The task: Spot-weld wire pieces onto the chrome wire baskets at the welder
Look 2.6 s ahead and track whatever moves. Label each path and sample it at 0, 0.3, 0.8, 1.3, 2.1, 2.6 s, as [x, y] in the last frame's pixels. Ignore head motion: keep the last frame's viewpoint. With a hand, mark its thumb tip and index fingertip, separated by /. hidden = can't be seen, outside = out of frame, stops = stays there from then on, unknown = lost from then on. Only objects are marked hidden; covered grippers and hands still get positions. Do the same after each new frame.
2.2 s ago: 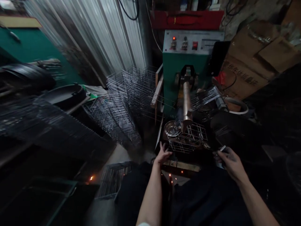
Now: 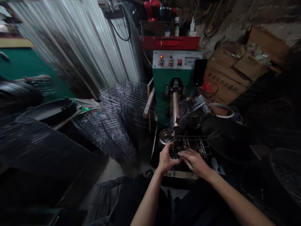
chrome wire basket: [190, 151] [190, 149] [187, 149] [186, 146] [184, 143] [183, 142]
left hand: [180, 159]/[174, 145] [180, 158]/[174, 144] [179, 153]/[173, 140] [177, 149]/[172, 138] [176, 145]/[171, 134] [175, 144]/[169, 133]
right hand: [184, 157]/[176, 155] [183, 157]/[176, 154] [182, 150]/[178, 149] [180, 146]/[180, 147] [180, 140]/[179, 142] [179, 139]/[178, 141]

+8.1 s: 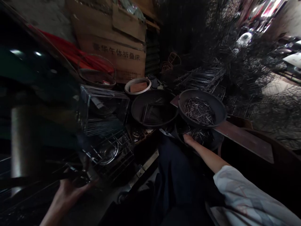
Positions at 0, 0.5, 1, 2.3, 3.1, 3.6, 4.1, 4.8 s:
chrome wire basket: [101, 164] [104, 174] [106, 184] [100, 184] [87, 182] [84, 176] [97, 167] [109, 200]
second bunch of short wire pieces: hidden [189, 137] [189, 140] [103, 184] [89, 179] [90, 164] [98, 175] [110, 197]
right hand: [180, 138]/[181, 136] [185, 135]/[186, 137] [183, 138]/[187, 139] [110, 188]/[98, 192] [88, 185]/[93, 181] [90, 170]/[92, 168] [97, 176]/[101, 172] [103, 201]/[113, 190]

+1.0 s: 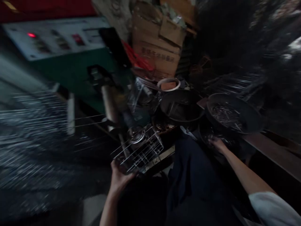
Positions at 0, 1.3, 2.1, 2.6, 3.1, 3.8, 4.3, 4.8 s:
chrome wire basket: [140, 153] [138, 150] [131, 145] [129, 140] [134, 139] [146, 161] [144, 156] [142, 153]
second bunch of short wire pieces: [211, 140] [142, 149] [135, 142] [135, 133] [142, 139] [151, 156] [148, 160] [146, 156]
left hand: [137, 168]/[122, 156] [136, 171]/[118, 157] [129, 162]/[113, 150] [125, 155]/[112, 142] [129, 157]/[119, 145] [143, 166]/[130, 148] [146, 164]/[132, 148] [141, 163]/[125, 151]
right hand: [206, 136]/[209, 138] [146, 153]/[139, 154] [134, 146]/[136, 144] [134, 137]/[136, 136] [143, 139]/[144, 139] [149, 155]/[151, 154] [147, 163]/[147, 163] [149, 159]/[144, 158]

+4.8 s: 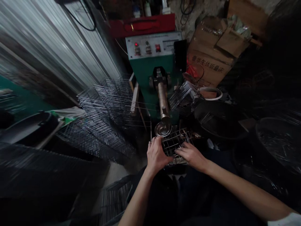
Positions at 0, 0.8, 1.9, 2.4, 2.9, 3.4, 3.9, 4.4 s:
chrome wire basket: [175, 146] [173, 145] [166, 133] [166, 132] [175, 151] [175, 151] [175, 145] [173, 145]
second bunch of short wire pieces: [177, 151] hidden hidden [197, 140] [196, 162] hidden hidden hidden
left hand: [171, 154]/[163, 138] [169, 152]/[160, 135] [165, 132]/[155, 119] [158, 148]/[146, 134] [160, 163]/[153, 142] [170, 159]/[165, 136] [169, 153]/[162, 133] [168, 154]/[162, 134]
right hand: [179, 154]/[175, 151] [176, 151]/[172, 151] [171, 130]/[171, 129] [195, 141]/[199, 143] [202, 162]/[194, 162] [177, 156]/[174, 154] [179, 150]/[172, 147] [177, 151]/[172, 148]

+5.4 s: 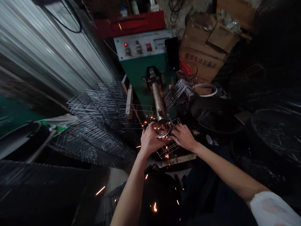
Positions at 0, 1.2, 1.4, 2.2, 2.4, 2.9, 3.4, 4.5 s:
chrome wire basket: [166, 137] [164, 133] [166, 135] [176, 145] [175, 144] [170, 141] [168, 137] [166, 131]
left hand: [165, 140]/[156, 124] [153, 150]/[140, 135] unknown
right hand: [169, 137]/[172, 134] [200, 132]/[203, 127] [202, 137]/[204, 135] [178, 154]/[172, 150] [179, 151]/[172, 148] [175, 145]/[168, 143] [170, 136]/[172, 133] [170, 113]/[172, 115]

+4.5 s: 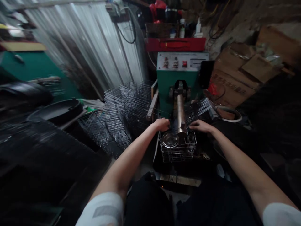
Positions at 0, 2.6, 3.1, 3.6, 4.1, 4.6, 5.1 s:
wire grid panel with crossbars: hidden hidden [186, 205] [185, 221] outside outside outside
rectangular wire frame: hidden hidden hidden hidden [215, 119] [191, 135] [250, 176]
left hand: [167, 130]/[168, 129] [142, 122]/[140, 116] [141, 126]/[143, 119] [163, 201]/[164, 191] [177, 216]/[174, 203] [175, 218]/[174, 209] [173, 206]/[175, 206]

